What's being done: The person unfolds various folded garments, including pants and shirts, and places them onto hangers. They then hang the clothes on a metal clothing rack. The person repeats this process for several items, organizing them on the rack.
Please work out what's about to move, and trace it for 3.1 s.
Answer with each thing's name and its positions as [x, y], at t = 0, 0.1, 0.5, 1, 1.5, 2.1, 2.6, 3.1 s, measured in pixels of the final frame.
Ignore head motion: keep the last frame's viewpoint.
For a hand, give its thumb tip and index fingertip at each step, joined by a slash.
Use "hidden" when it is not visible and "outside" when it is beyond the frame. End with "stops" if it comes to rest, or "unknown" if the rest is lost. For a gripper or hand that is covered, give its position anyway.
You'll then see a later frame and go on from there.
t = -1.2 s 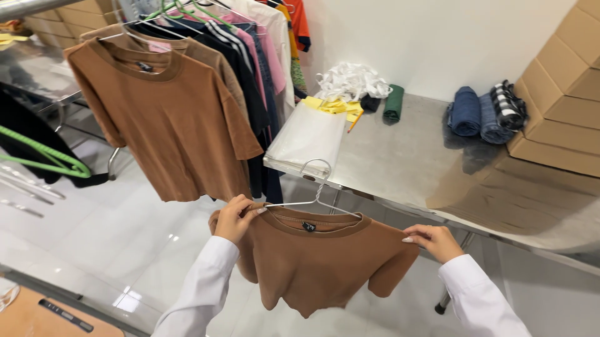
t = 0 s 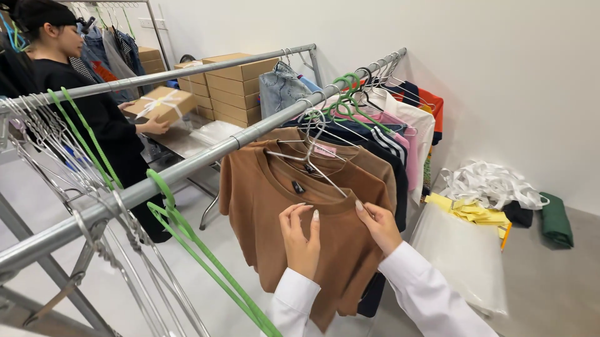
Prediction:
brown t-shirt: [305, 234] [301, 227] [291, 229] [291, 229] [291, 229] [291, 229] hidden hidden
silver wire hanger: [308, 157] [302, 150] [285, 157] [285, 157] [285, 157] hidden hidden hidden
left hand: [315, 216]/[312, 209] [312, 213]/[311, 206] [301, 210]/[298, 207] [333, 224]/[330, 220] [441, 252]/[437, 247] [495, 232]/[486, 231] [495, 217]/[485, 222] [490, 219]/[491, 224]
right hand: [357, 204]/[376, 220] [349, 193]/[366, 210] [337, 192]/[339, 203] [392, 207]/[392, 206] [597, 285]/[586, 283] outside [554, 262]/[555, 270] [537, 255]/[535, 238]

